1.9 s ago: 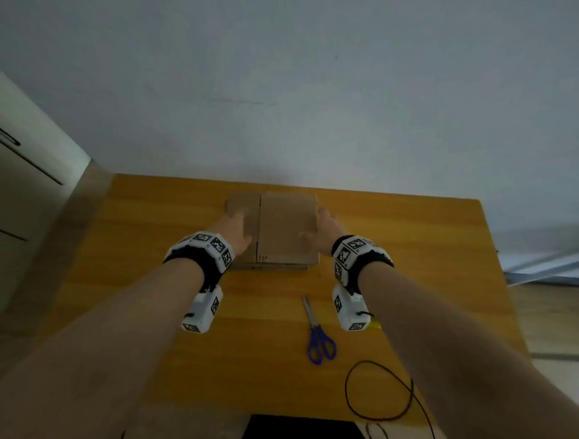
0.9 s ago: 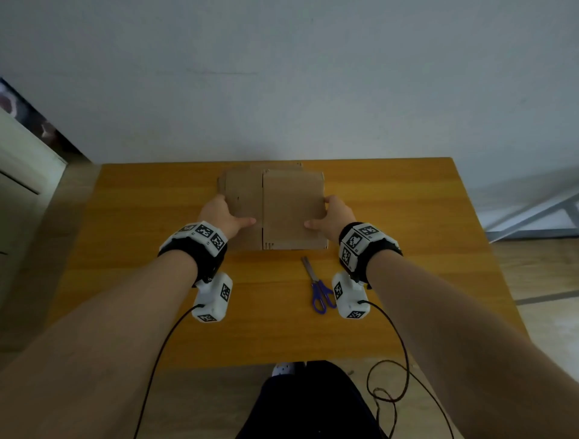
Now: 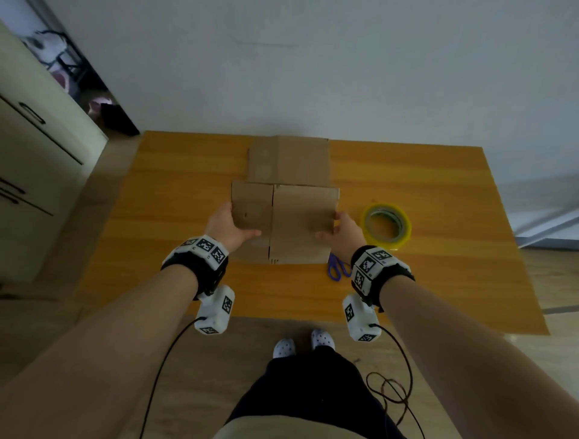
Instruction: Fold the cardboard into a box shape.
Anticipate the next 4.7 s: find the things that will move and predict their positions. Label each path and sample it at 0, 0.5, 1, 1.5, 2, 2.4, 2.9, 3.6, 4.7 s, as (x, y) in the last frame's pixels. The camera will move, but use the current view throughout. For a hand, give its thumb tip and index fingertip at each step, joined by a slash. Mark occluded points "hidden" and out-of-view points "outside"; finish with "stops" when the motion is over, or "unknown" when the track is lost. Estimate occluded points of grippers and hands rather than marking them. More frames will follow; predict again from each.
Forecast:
left hand: (263, 230)/(233, 207) (245, 219)/(232, 210) (237, 223)/(235, 215) (227, 224)/(231, 217) (234, 207)/(245, 215) (242, 203)/(252, 215) (242, 199)/(248, 205) (255, 210)/(256, 209) (254, 220)/(253, 197)
right hand: (317, 231)/(332, 216) (315, 227)/(323, 219) (317, 229)/(319, 228) (318, 234)/(318, 235) (317, 236)/(305, 229) (314, 215)/(307, 222) (311, 206)/(309, 211) (307, 206)/(309, 201) (305, 218)/(305, 200)

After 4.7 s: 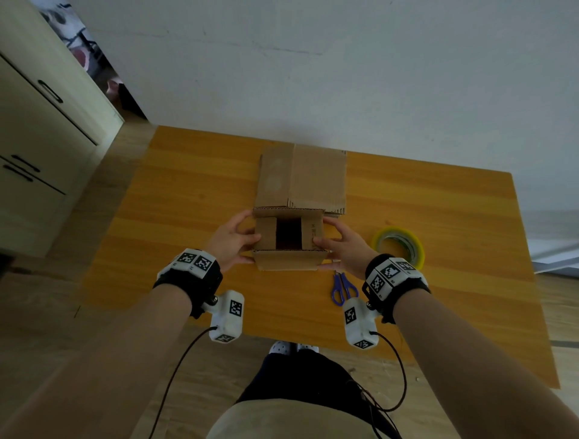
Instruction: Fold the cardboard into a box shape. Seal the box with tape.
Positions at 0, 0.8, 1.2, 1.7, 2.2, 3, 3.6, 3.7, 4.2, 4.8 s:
small cardboard box: (289, 238) (289, 244) (290, 243) (296, 239) (317, 236) stops
yellow tape roll: (397, 250) (397, 250) (397, 250) (397, 250) (397, 250) (397, 250) (397, 250) (397, 250) (395, 252) (342, 185)
left hand: (261, 239)/(262, 214) (256, 237)/(266, 225) (270, 247)/(268, 225) (273, 234)/(278, 219) (294, 228)/(303, 214) (306, 247)/(313, 216) (307, 247)/(313, 217) (305, 246)/(312, 217) (304, 246)/(313, 220) (306, 242)/(315, 219)
right hand: (313, 241)/(316, 221) (317, 235)/(313, 219) (308, 252)/(311, 218) (323, 234)/(320, 215) (344, 229)/(343, 215) (331, 250)/(337, 215) (372, 276)/(382, 247) (375, 278)/(383, 250) (389, 268)/(386, 253) (355, 190)/(346, 179)

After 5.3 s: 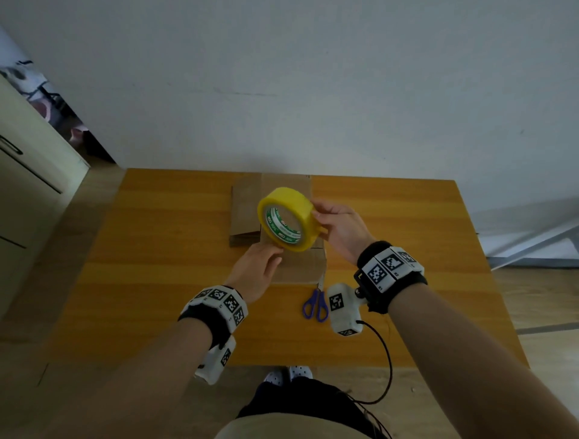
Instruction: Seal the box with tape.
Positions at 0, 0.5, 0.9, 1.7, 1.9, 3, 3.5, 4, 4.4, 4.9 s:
left hand: (279, 256)/(282, 246) (278, 243)/(256, 215) (270, 224)/(259, 228) (274, 231)/(255, 229) (275, 231)/(255, 227) (268, 221)/(257, 222) (276, 226)/(270, 224) (278, 227)/(273, 218) (280, 227)/(271, 246) (272, 228)/(266, 229)
right hand: (311, 214)/(300, 203) (313, 224)/(300, 212) (317, 219)/(308, 229) (314, 241)/(311, 242) (317, 235)/(316, 239) (327, 234)/(327, 233) (323, 240)/(325, 241) (334, 244)/(338, 244) (339, 245)/(342, 245) (333, 247)/(335, 249)

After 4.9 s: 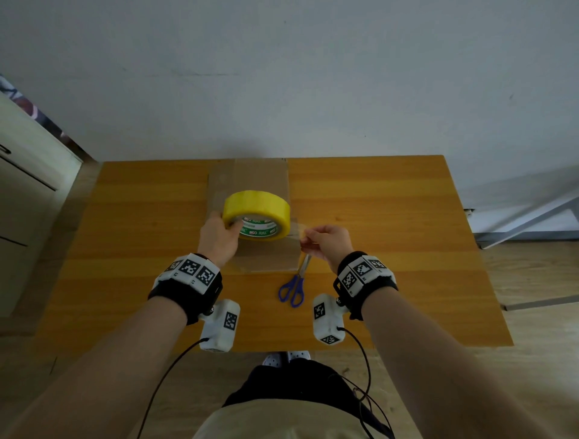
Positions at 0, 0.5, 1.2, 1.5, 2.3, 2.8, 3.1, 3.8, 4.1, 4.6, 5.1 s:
small cardboard box: (268, 250) (268, 250) (268, 250) (268, 250) (266, 252) (262, 245) stops
yellow tape roll: (257, 215) (260, 217) (261, 218) (260, 217) (260, 220) (236, 219) (220, 218) (203, 227) stops
left hand: (239, 216)/(233, 218) (245, 222)/(233, 219) (247, 223)/(234, 220) (248, 225)/(234, 218) (244, 224)/(238, 219) (220, 222)/(213, 213) (202, 218)/(198, 200) (184, 233)/(180, 215) stops
right hand: (307, 233)/(309, 234) (307, 233)/(306, 236) (324, 243)/(313, 227) (299, 260)/(300, 230) (275, 259)/(292, 216) (274, 258)/(288, 215) (274, 256)/(286, 212) (278, 262)/(290, 211) (263, 265)/(261, 211) (264, 265)/(258, 216) (267, 264)/(260, 216)

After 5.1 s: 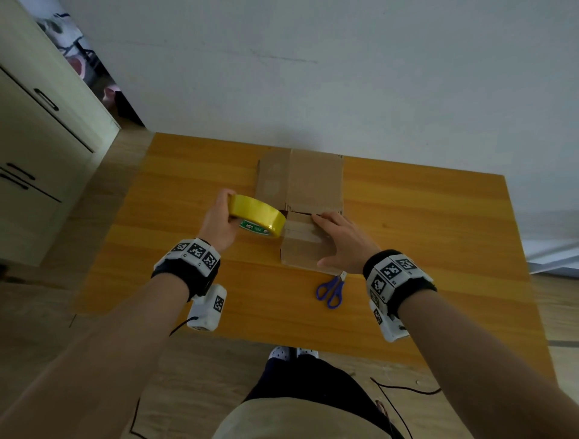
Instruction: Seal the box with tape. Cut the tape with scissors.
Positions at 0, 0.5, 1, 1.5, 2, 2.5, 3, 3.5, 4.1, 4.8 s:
yellow tape roll: (257, 215) (258, 221) (261, 228) (257, 236) (260, 253) (265, 246) (262, 265) (263, 270) stops
blue-handled scissors: (332, 288) (332, 288) (332, 288) (332, 288) (332, 288) (332, 288) (332, 288) (338, 281) (345, 281) (347, 315)
left hand: (239, 219)/(237, 198) (241, 225)/(236, 207) (271, 241)/(259, 220) (271, 241)/(260, 230) (281, 246)/(283, 228) (279, 250)/(286, 228) (285, 254)/(288, 235) (284, 257)/(286, 239) stops
right hand: (317, 261)/(315, 211) (302, 263)/(306, 211) (291, 256)/(293, 217) (300, 255)/(301, 218) (322, 259)/(327, 222) (327, 254)/(324, 225) (351, 274)/(361, 254) (324, 286)/(335, 305) (342, 293)/(347, 299) (345, 325)/(351, 333)

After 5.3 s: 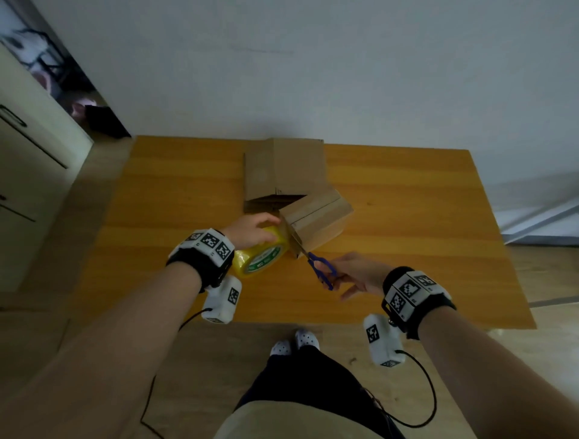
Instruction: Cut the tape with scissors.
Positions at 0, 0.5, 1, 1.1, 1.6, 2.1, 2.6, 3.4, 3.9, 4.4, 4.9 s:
yellow tape roll: (261, 252) (258, 247) (256, 249) (255, 248) (255, 238) (257, 248) (260, 253) (257, 252) (258, 248) (257, 247) (259, 239)
blue-handled scissors: (313, 259) (306, 252) (308, 250) (306, 249) (305, 249) (309, 248) (309, 251) (308, 246) stops
right hand: (312, 260)/(317, 281) (307, 254)/(310, 271) (309, 255)/(311, 269) (309, 255)/(312, 269) (311, 258)/(316, 269) (310, 251)/(312, 268) (310, 254)/(311, 269) (308, 248)/(309, 268) (305, 247)/(306, 267) (303, 251)/(308, 267) (308, 256)/(317, 264)

